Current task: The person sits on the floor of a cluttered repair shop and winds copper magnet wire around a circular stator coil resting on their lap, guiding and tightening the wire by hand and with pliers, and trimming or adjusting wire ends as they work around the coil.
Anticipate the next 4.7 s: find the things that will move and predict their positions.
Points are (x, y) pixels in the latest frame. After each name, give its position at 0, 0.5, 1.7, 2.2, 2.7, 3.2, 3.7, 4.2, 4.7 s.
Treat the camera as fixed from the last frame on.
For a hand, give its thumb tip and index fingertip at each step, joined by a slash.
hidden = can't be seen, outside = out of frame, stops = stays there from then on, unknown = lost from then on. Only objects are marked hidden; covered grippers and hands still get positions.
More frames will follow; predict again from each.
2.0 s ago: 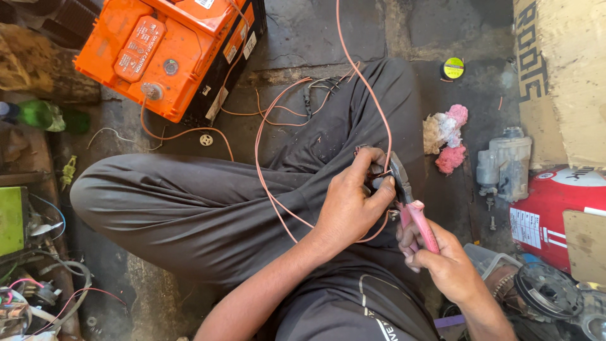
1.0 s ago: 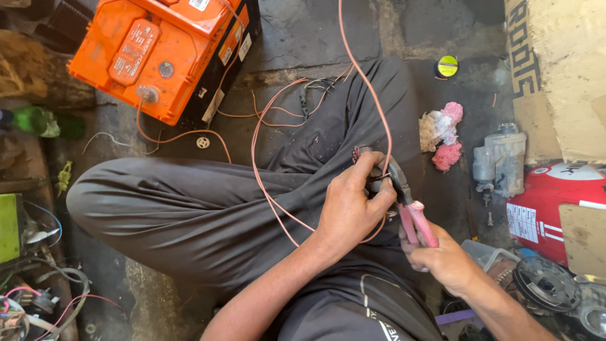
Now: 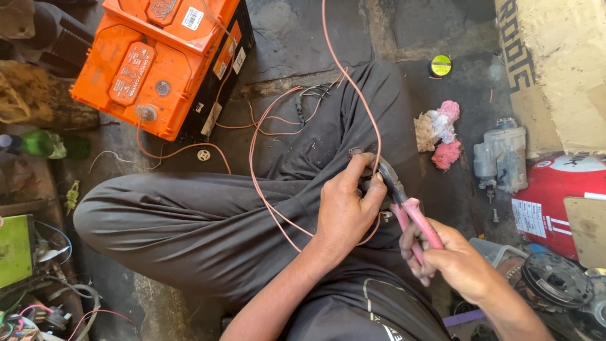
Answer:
circular stator coil: (367, 176) (367, 176) (362, 174) (357, 174) (357, 174) (356, 175) stops
long copper magnet wire: (363, 99) (358, 100) (355, 99) (346, 102) (347, 103) (348, 106) (346, 108) stops
left hand: (380, 176)/(375, 161) (380, 176)/(374, 160) (379, 206)/(361, 186) (371, 212)/(353, 190) (372, 211)/(351, 188) (372, 214)/(350, 191) (371, 215)/(350, 194) (365, 214)/(345, 189) (368, 212)/(348, 187)
right hand: (424, 263)/(407, 247) (430, 245)/(422, 203) (421, 226)/(415, 206) (412, 228)/(408, 208) (416, 229)/(410, 208) (414, 224)/(416, 207) (406, 217)/(428, 198) (425, 218)/(433, 207) (429, 219)/(437, 213)

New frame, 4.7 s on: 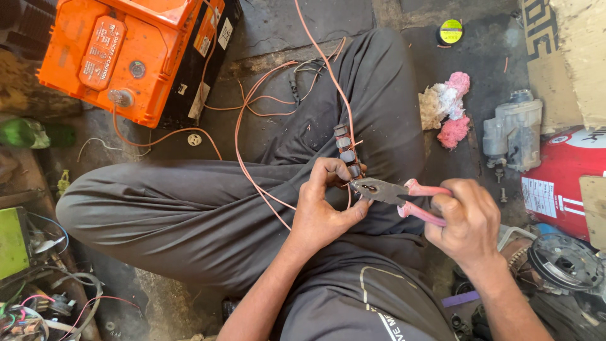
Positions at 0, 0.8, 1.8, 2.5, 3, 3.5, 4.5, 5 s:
pink-handled pliers: (401, 195) (404, 193) (430, 176) (424, 170) (417, 176) (410, 176) (416, 183) (419, 180)
circular stator coil: (348, 159) (352, 158) (365, 148) (365, 150) (364, 149) (356, 150) (365, 146) (362, 146)
long copper magnet wire: (338, 86) (342, 85) (355, 64) (351, 62) (352, 61) (347, 65) (355, 59) (353, 59)
left hand: (366, 200)/(344, 174) (372, 198)/(347, 172) (391, 177)/(368, 150) (383, 179)/(366, 153) (382, 182)/(362, 152) (372, 184)/(350, 154) (383, 168)/(362, 147) (382, 166)/(361, 146)
right hand: (431, 205)/(440, 200) (431, 209)/(439, 202) (455, 216)/(434, 198) (435, 182)/(434, 164) (430, 194)/(422, 178) (426, 189)/(415, 167) (437, 234)/(428, 221) (436, 229)/(417, 212)

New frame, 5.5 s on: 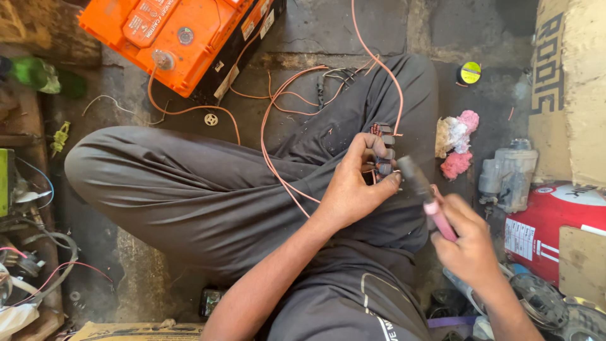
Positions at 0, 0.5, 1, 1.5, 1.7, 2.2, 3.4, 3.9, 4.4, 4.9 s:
pink-handled pliers: (428, 201) (466, 193) (455, 194) (453, 183) (438, 175) (421, 175) (424, 179) (434, 164) (433, 163) (425, 168)
circular stator coil: (383, 156) (364, 153) (368, 155) (393, 122) (405, 131) (398, 133) (408, 134) (416, 124) (415, 123) (412, 126)
long copper magnet wire: (389, 72) (369, 68) (302, 63) (382, 40) (375, 50) (379, 62) stops
left hand: (397, 177)/(382, 154) (356, 164)/(384, 146) (387, 183)/(339, 163) (405, 142)/(402, 125) (412, 159)/(405, 138) (403, 165)/(402, 133) (413, 168)/(409, 132) (424, 150)/(419, 120) (424, 148)/(419, 119) (421, 153)/(414, 123)
right hand: (435, 232)/(430, 214) (451, 240)/(449, 225) (439, 234)/(438, 218) (438, 241)/(432, 197) (434, 226)/(422, 185) (420, 224)/(410, 182) (418, 224)/(411, 191) (430, 214)/(426, 168) (429, 209)/(423, 171) (395, 199)/(402, 197)

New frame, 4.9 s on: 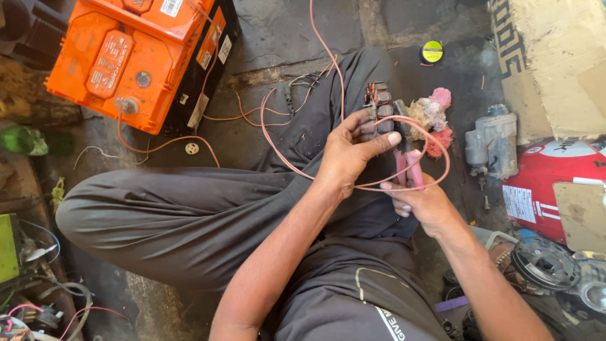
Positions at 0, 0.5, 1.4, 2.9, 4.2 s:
pink-handled pliers: (406, 152) (407, 150) (412, 152) (444, 143) (414, 166)
circular stator coil: (381, 115) (380, 115) (380, 113) (373, 114) (347, 145)
long copper magnet wire: (335, 63) (336, 64) (335, 62) (334, 61) (315, 66)
left hand: (393, 139)/(383, 112) (392, 138)/(382, 111) (392, 137)/(383, 110) (380, 137)/(379, 113) (353, 148)/(361, 144)
right hand: (384, 187)/(391, 184) (404, 196)/(400, 161) (422, 206)/(400, 166) (433, 188)/(430, 164) (444, 189)/(420, 175)

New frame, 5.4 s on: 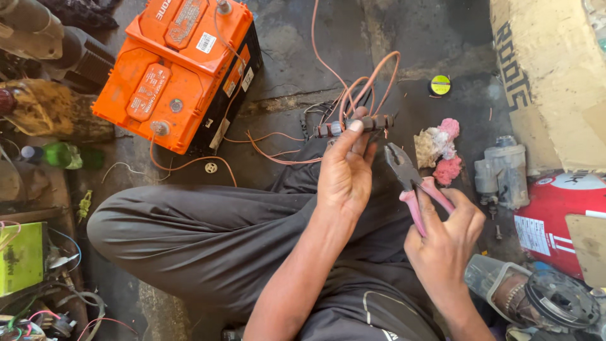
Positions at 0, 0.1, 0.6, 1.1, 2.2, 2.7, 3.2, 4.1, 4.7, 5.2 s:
pink-handled pliers: (415, 187) (413, 186) (414, 185) (404, 197) (416, 199) (414, 201) (405, 208) (416, 201) (390, 254) (375, 257)
circular stator coil: (355, 126) (355, 126) (359, 130) (364, 131) (374, 129) (372, 128) (370, 129) (371, 132) (346, 152) (303, 249)
long copper magnet wire: (331, 72) (337, 68) (342, 70) (345, 71) (344, 72) (341, 72) (341, 73) (338, 74) (347, 75) (309, 113)
left hand: (357, 127)/(358, 112) (352, 128)/(355, 117) (357, 131)/(357, 120) (358, 135)/(361, 123) (355, 135)/(375, 119) (355, 133)/(377, 117) (355, 137)/(374, 122) (362, 137)/(382, 121) (326, 153)/(354, 141) (305, 254)/(318, 239)
right hand: (421, 221)/(418, 185) (419, 219)/(419, 181) (419, 217)/(419, 181) (428, 254)/(395, 214) (427, 242)/(418, 200) (423, 243)/(415, 202) (427, 265)/(400, 227) (426, 241)/(416, 209) (422, 285)/(396, 257) (390, 231)/(369, 176)

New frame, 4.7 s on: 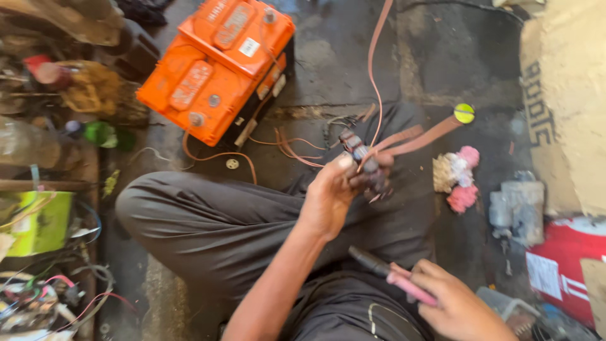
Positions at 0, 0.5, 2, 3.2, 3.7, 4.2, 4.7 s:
pink-handled pliers: (393, 273) (381, 270) (381, 270) (381, 270) (381, 270) hidden hidden
circular stator coil: (365, 163) (311, 251) (343, 217) (330, 232) (312, 255) hidden hidden
long copper magnet wire: (376, 90) (335, 121) (348, 93) (323, 128) (317, 124) (331, 108) (348, 88)
thin black cable: (464, 4) (464, 4) (464, 4) (464, 4) (464, 4) (464, 4) (393, 52)
left hand: (345, 161)/(374, 154) (313, 256)/(327, 244) (318, 196)/(350, 203) (320, 278)/(322, 237) (309, 292)/(316, 269) unknown
right hand: (423, 308)/(399, 276) (401, 243)/(385, 188) (390, 219)/(401, 191) (317, 242)/(311, 243) (405, 260)/(392, 254) (402, 7)/outside (380, 47)/(381, 38)

